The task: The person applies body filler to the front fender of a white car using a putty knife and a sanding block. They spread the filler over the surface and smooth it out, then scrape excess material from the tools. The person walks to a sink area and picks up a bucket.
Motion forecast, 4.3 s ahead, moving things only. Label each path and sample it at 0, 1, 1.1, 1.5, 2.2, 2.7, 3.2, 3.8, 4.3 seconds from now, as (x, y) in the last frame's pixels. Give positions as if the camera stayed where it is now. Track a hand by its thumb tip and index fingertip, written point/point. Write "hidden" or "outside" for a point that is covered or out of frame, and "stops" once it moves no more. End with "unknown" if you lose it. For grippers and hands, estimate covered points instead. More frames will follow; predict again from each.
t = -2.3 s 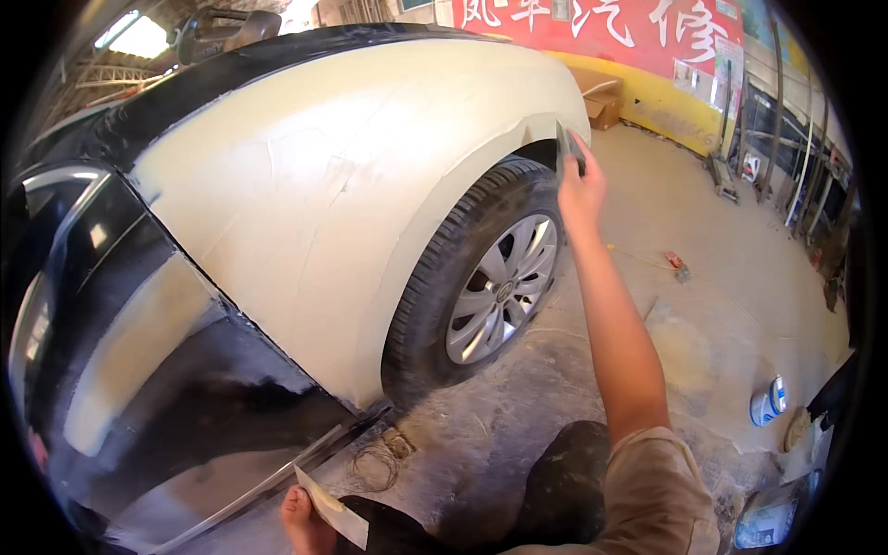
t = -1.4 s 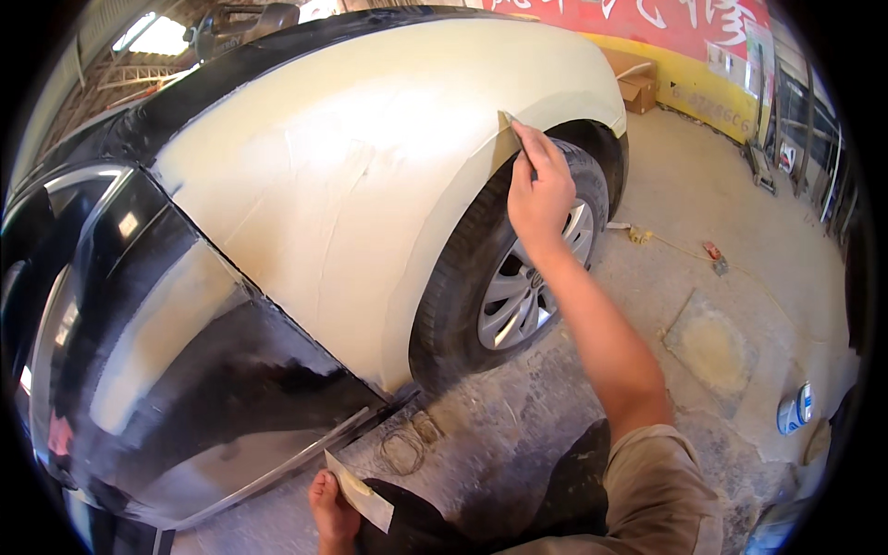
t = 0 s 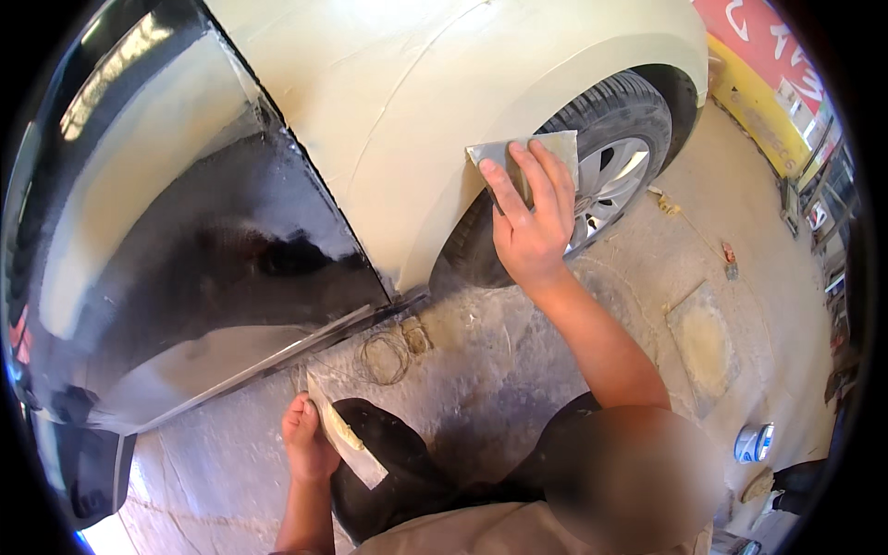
metal scraper blade with filler blob: (347, 437) (344, 430) (347, 429) (336, 388) (449, 395) (235, 267) (209, 300) (201, 296) (201, 306)
metal putty spreader blade: (524, 164) (465, 258) (458, 272) (456, 302) (524, 334) (703, 146) (684, 5) outside (460, 19)
left hand: (305, 401)/(320, 398) (298, 385)/(313, 381) (299, 384)/(313, 379) (278, 375)/(293, 363) (410, 332)/(421, 320) (170, 280)/(182, 265) (168, 286)/(186, 291) (145, 302)/(173, 282) (171, 310)/(163, 287)
right hand: (507, 187)/(486, 163) (452, 281)/(428, 270) (446, 296)/(425, 286) (464, 324)/(454, 296) (535, 319)/(513, 311) (713, 148)/(715, 131) (690, 19)/(684, 6) (592, 1)/outside (462, 65)/(473, 8)

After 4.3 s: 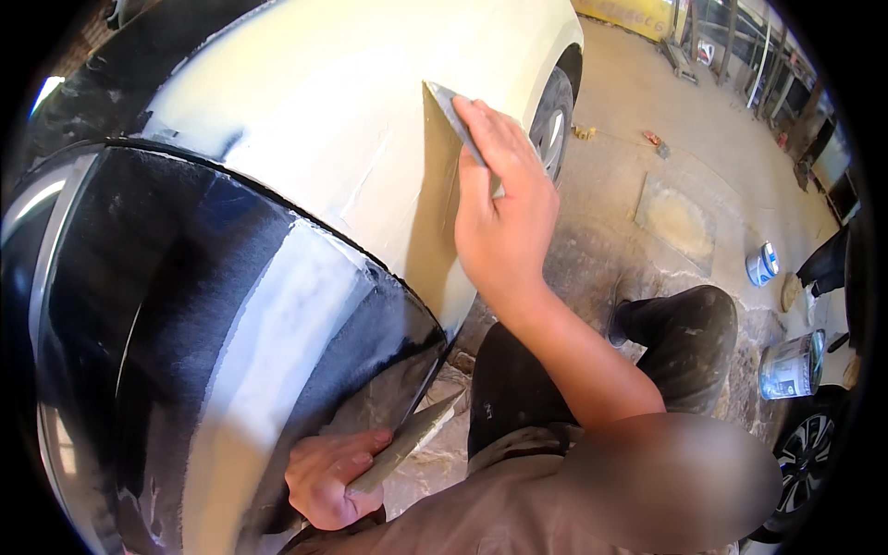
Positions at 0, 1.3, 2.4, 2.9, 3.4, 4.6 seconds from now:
metal scraper blade with filler blob: (407, 441) (435, 419) (378, 440) (378, 449) (387, 446) (380, 443)
metal putty spreader blade: (458, 122) (647, 257) (415, 115) (357, 128) (413, 166) (577, 198)
left hand: (384, 464)/(354, 456) (333, 433)/(317, 392) (340, 473)/(342, 460) (369, 497)/(340, 464) (365, 474)/(346, 468) (338, 500)/(326, 466)
right hand: (478, 162)/(464, 109) (712, 273)/(671, 218) (465, 157)/(372, 124) (405, 155)/(336, 123) (434, 190)/(385, 166) (599, 231)/(595, 185)

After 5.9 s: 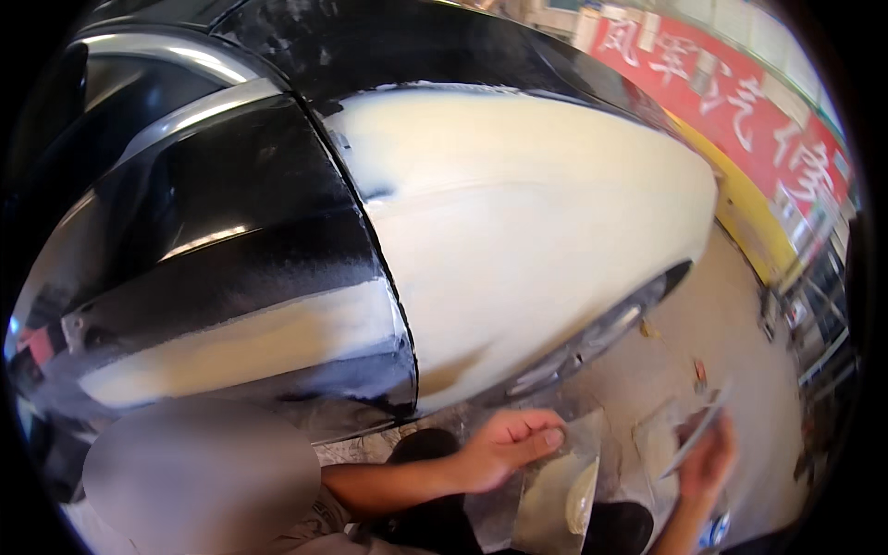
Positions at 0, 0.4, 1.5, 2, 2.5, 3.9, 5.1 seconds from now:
metal scraper blade with filler blob: (559, 493) (562, 449) (518, 535) (532, 527) (529, 517) (488, 516) (694, 321)
metal putty spreader blade: (698, 430) (779, 195) (480, 182) (565, 147) (628, 154) (691, 157) (741, 305)
left hand: (553, 442)/(567, 443) (561, 418)/(560, 427) (469, 546)/(475, 539) (487, 540)/(493, 534) (484, 529)/(490, 523) (452, 521)/(455, 510) (670, 316)/(666, 308)
right hand: (728, 422)/(721, 416) (791, 239)/(791, 211) (529, 138)/(474, 177) (610, 132)/(561, 146) (657, 142)/(629, 154) (707, 162)/(694, 166) (754, 324)/(742, 301)

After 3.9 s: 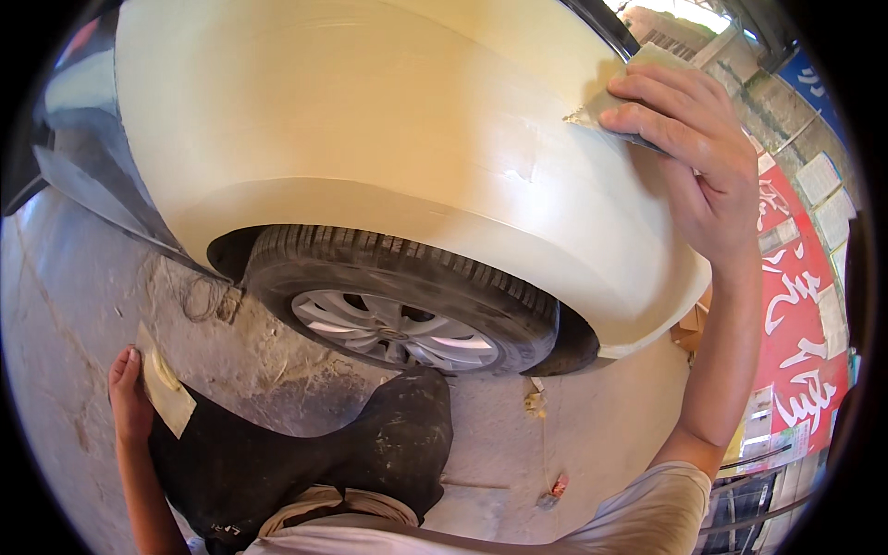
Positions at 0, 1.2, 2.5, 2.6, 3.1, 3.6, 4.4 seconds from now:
metal scraper blade with filler blob: (164, 384) (461, 387) (405, 317) (405, 315) (367, 307) (439, 376) (550, 386)
metal putty spreader blade: (631, 100) (560, 444) outside outside (647, 549) (685, 404) hidden
left hand: (132, 351)/(144, 348) (398, 325)/(419, 317) (394, 279)/(400, 269) (394, 279)/(399, 269) (348, 272)/(352, 262) (412, 344)/(405, 348) (542, 349)/(538, 351)
right hand: (672, 137)/(629, 117) (561, 507)/(570, 437) unknown

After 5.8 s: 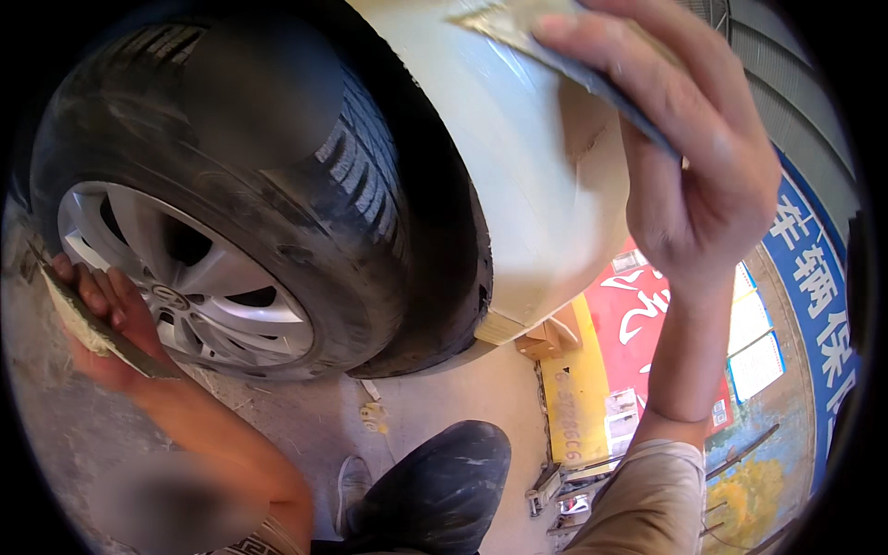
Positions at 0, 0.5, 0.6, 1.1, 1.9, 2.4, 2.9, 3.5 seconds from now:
metal scraper blade with filler blob: (100, 330) (113, 350) (125, 356) (165, 379) (301, 400) (519, 392) (505, 373) (541, 385)
metal putty spreader blade: (562, 55) (608, 203) (606, 222) (576, 285) (582, 362) (600, 413) (543, 412) (617, 346)
left hand: (66, 296)/(69, 266) (76, 318)/(82, 267) (86, 321)/(92, 267) (100, 321)/(131, 273) (244, 344)/(248, 271) (473, 374)/(474, 350) (457, 411)/(450, 369) (486, 406)/(505, 388)
right hand: (647, 124)/(597, 55) (622, 221)/(599, 194) (614, 237)/(595, 215) (572, 289)/(564, 278) (568, 377)/(580, 364) (622, 439)/(619, 401) (573, 412)/(576, 394) (655, 352)/(652, 326)

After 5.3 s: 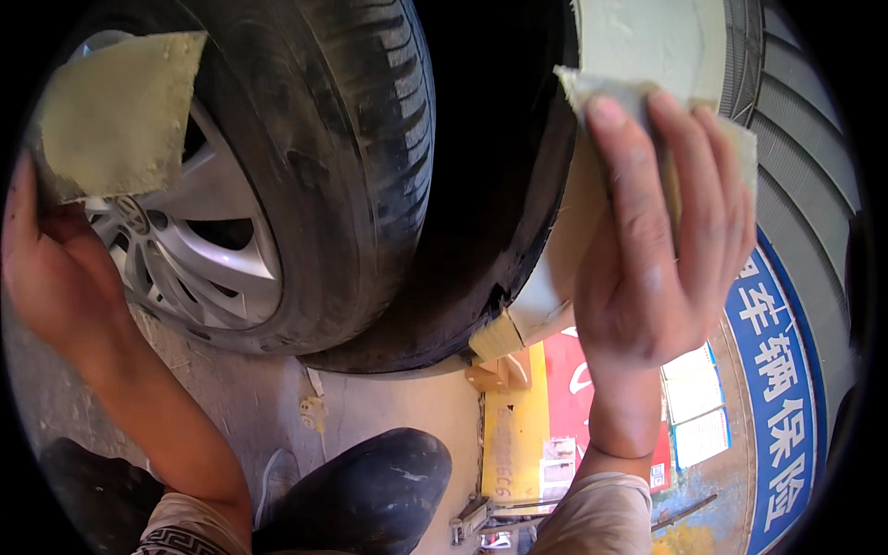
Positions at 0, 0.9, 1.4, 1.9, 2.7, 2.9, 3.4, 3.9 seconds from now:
metal scraper blade with filler blob: (118, 118) (113, 110) (127, 111) (146, 112) (516, 415) (488, 394) (87, 157) (114, 143)
metal putty spreader blade: (652, 146) (590, 287) (545, 320) (509, 353) (552, 419) (530, 359) (727, 99) (700, 71)
right hand: (641, 170)/(619, 107) (535, 287)/(538, 261) (505, 317)/(509, 303) (479, 358)/(477, 339) (554, 467)/(568, 442) (583, 416)/(591, 376) (672, 120)/(655, 40) (647, 85)/(626, 17)

